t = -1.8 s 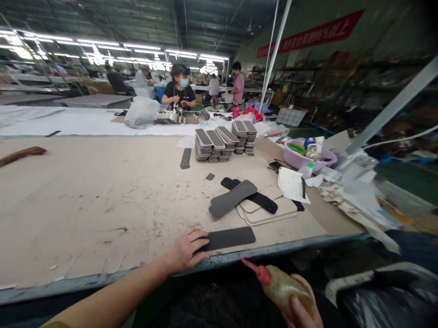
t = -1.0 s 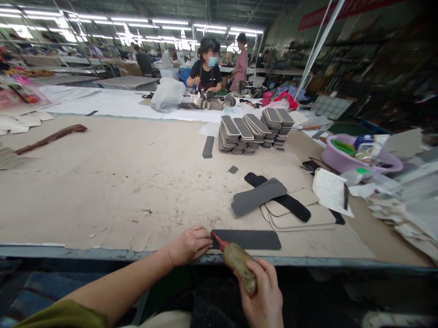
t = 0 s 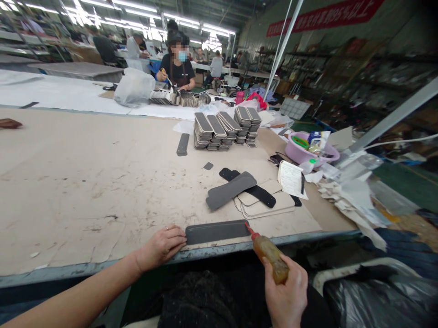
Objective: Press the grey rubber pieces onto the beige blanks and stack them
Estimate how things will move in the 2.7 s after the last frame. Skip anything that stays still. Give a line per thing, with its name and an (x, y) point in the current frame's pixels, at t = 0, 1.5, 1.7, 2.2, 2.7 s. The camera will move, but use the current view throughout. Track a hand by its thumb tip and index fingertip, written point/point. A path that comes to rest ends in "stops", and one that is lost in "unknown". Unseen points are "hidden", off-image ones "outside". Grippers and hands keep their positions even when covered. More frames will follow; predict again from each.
glue squeeze bottle with red nozzle: (269, 253) (267, 262) (264, 263) (258, 256) (259, 258)
right hand: (268, 261)/(282, 257) (268, 270)/(280, 267) (262, 271)/(276, 265) (258, 265)/(268, 258) (260, 268)/(269, 259)

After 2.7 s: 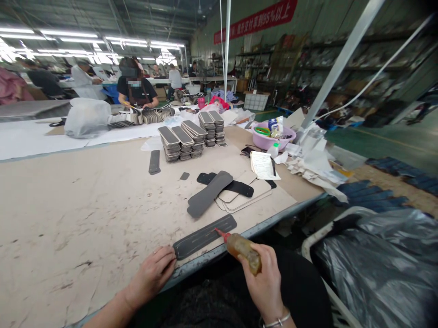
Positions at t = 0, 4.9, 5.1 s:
glue squeeze bottle with red nozzle: (242, 250) (270, 252) (264, 256)
grey rubber strip: (205, 236) (138, 165) (138, 165)
grey rubber strip: (210, 193) (211, 190) (213, 228)
left hand: (173, 261)/(178, 259) (195, 212)/(197, 212) (194, 250)/(195, 248)
right hand: (245, 258)/(251, 247) (279, 258)/(276, 246) (272, 260)/(272, 248)

